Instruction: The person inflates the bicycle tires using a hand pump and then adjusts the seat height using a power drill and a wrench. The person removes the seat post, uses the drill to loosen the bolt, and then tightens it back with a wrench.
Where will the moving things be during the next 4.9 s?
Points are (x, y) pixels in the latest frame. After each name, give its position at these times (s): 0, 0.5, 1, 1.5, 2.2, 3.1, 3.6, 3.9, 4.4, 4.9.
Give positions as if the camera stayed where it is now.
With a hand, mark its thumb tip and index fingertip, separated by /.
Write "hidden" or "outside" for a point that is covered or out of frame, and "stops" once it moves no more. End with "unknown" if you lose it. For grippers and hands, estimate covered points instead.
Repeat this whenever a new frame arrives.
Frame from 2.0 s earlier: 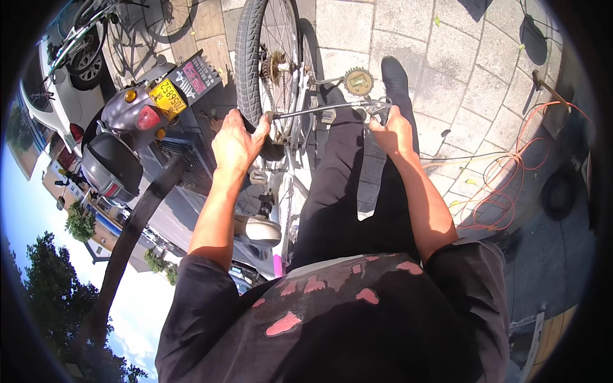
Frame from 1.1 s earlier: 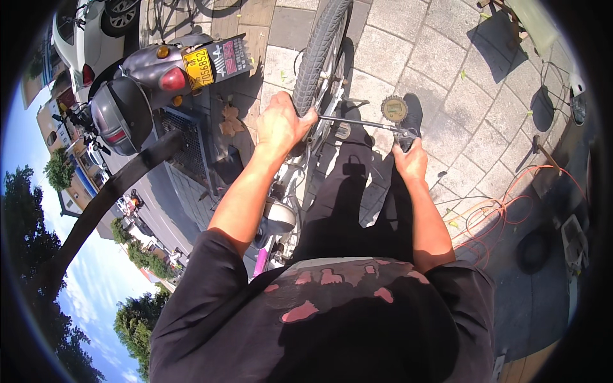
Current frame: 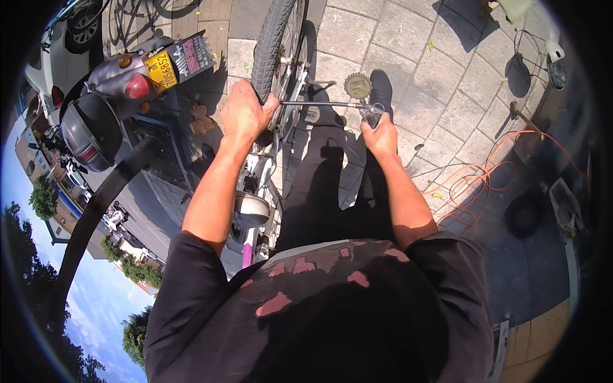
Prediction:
pink and white bicycle: (268, 158) (268, 158) (268, 159) (267, 158) (268, 160) (260, 175) (261, 173) (263, 164) (292, 120) (260, 213)
tire inflator with pressure gauge: (360, 103) (361, 104) (361, 105) (359, 104) (352, 102) (327, 102) (330, 88) (383, 96) (464, 178) (468, 194)
orange air hose: (469, 187) (469, 187) (469, 187) (469, 187) (469, 187) (451, 173) (457, 172) (473, 178) (495, 191) (516, 208)
left hand: (273, 97)/(248, 92) (273, 97)/(250, 91) (275, 96)/(251, 91) (274, 96)/(251, 90) (271, 96)/(247, 93) (272, 101)/(243, 97) (270, 101)/(242, 92) (272, 95)/(248, 90) (280, 87)/(257, 80) (374, 219)/(367, 198)
right hand: (363, 124)/(378, 122) (355, 125)/(379, 123) (358, 126)/(380, 123) (364, 125)/(378, 122) (353, 124)/(374, 119) (277, 100)/(279, 107) (287, 104)/(288, 105) (353, 101)/(359, 105) (442, 169)/(446, 172) (435, 187)/(444, 186)

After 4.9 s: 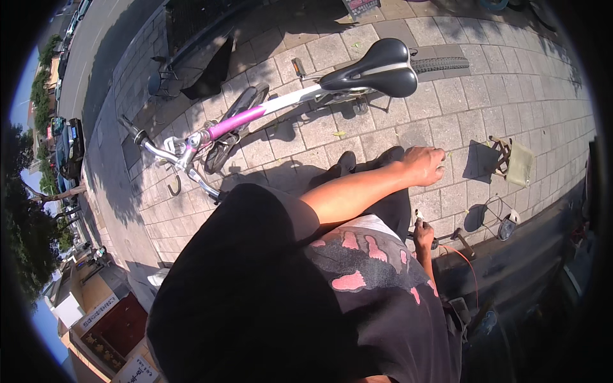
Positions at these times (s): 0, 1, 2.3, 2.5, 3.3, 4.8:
pink and white bicycle: (287, 103) (287, 103) (287, 103) (284, 119) (279, 119) (275, 128)
tire inflator with pressure gauge: (436, 237) (363, 253) (268, 225) (259, 225) (249, 180) (238, 152)
orange air hose: (465, 263) (417, 260) (301, 265) (290, 268) (302, 237) (293, 241)
left hand: (441, 171)/(439, 159) (226, 180)/(217, 178) (225, 171)/(220, 160) (226, 165)/(224, 155) (227, 171)/(219, 158) (219, 168)/(226, 147)
right hand: (419, 217)/(418, 225) (359, 250)/(361, 256) (263, 223)/(270, 223) (254, 221)/(259, 227) (237, 179)/(241, 180) (229, 158)/(235, 152)

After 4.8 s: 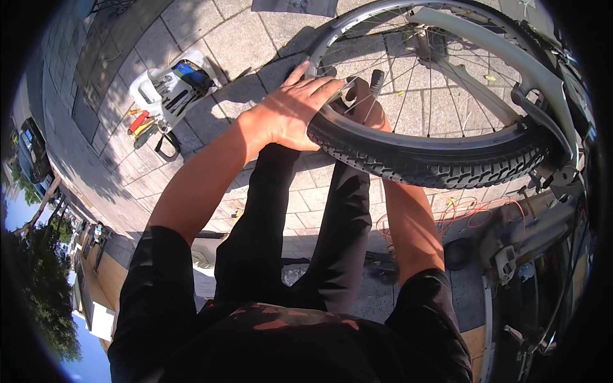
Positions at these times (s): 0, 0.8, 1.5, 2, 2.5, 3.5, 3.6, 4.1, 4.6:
pink and white bicycle: (527, 105) (514, 98) (484, 96) (454, 100) (488, 106) (484, 103) (485, 107) (523, 135) (522, 132)
tire inflator with pressure gauge: (362, 91) (358, 91) (353, 88) (393, 134) (391, 142) (389, 138) (389, 138) (386, 139) (383, 138)
left hand: (324, 141)/(340, 81) (323, 144)/(339, 86) (317, 143)/(345, 86) (282, 105)/(300, 73) (304, 97)/(299, 68) (297, 95)/(297, 70) (297, 94)/(297, 70) (299, 98)/(300, 73) (303, 98)/(300, 70)
right hand: (338, 106)/(349, 89) (359, 103)/(370, 91) (347, 96)/(349, 96) (375, 146)/(385, 153) (377, 154)/(390, 160) (371, 149)/(386, 158) (368, 148)/(386, 158) (363, 151)/(385, 162) (366, 157)/(381, 159)

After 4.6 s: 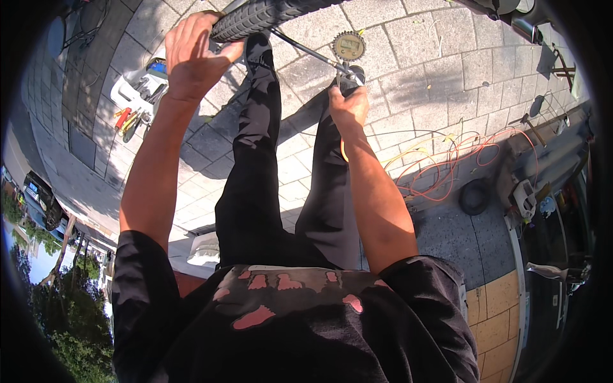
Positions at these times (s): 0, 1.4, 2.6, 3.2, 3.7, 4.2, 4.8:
pink and white bicycle: (469, 8) (463, 7) outside (471, 10) (465, 7) (456, 7) hidden
tire inflator with pressure gauge: (346, 69) (345, 67) (348, 71) (345, 71) (341, 71) (353, 73) (380, 172)
orange air hose: (436, 168) (436, 168) (436, 168) (436, 168) (436, 168) (436, 168) (452, 198)
left hand: (237, 41)/(222, 18) (237, 41)/(220, 19) (262, 24)/(257, 21) (253, 34)/(257, 27) (257, 48)/(261, 35) (282, 32)/(278, 30) (309, 94)/(302, 96)
right hand: (333, 90)/(351, 91) (326, 81)/(350, 89) (340, 89)/(353, 95) (327, 87)/(349, 90) (325, 85)/(346, 92) (334, 85)/(355, 94) (369, 195)/(376, 193)

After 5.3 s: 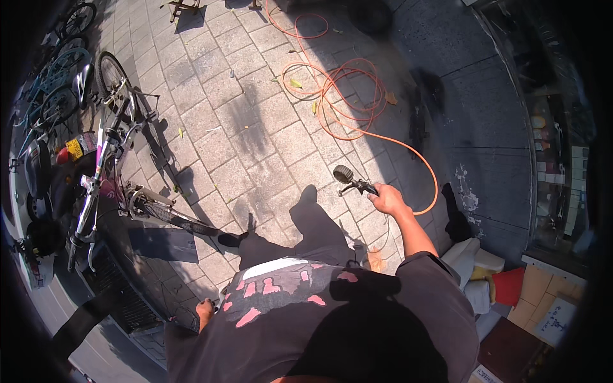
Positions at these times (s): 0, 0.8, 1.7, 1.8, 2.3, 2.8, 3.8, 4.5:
pink and white bicycle: (110, 163) (110, 163) (110, 163) (110, 163) (110, 163) (110, 163) (110, 163) (128, 157)
tire inflator with pressure gauge: (352, 183) (484, 72) outside outside outside hidden hidden hidden
orange air hose: (345, 96) (390, 40) outside outside outside outside stops
left hand: (211, 294)/(213, 299) (248, 138)/(247, 146) (302, 69)/(299, 76) (304, 65)/(301, 72) (311, 69)/(308, 75) (323, 86)/(318, 95) (314, 112)/(318, 115) (132, 133)/(142, 137)
right hand: (369, 193)/(375, 190) (495, 93)/(500, 91) outside outside outside outside outside (135, 22)/(140, 23)

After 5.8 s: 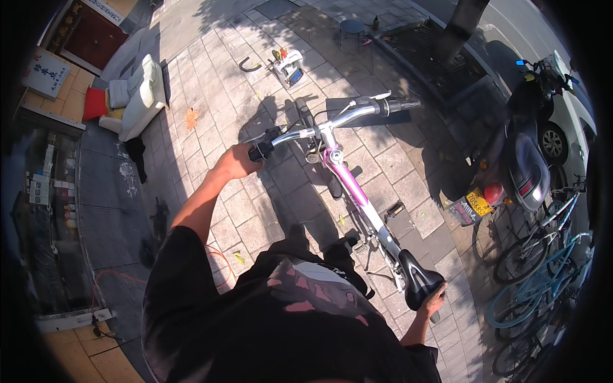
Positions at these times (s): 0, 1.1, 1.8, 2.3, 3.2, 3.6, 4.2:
pink and white bicycle: (364, 206) (358, 130) (344, 51) (325, 24) outside outside outside
left hand: (259, 164)/(254, 156) (288, 35)/(289, 30) (285, 4)/(283, 1) outside outside outside outside
right hand: (445, 281)/(440, 285) (431, 222)/(419, 241) (404, 100)/(401, 129) (380, 48)/(382, 73) (337, 2)/(338, 18) outside/(332, 7) outside

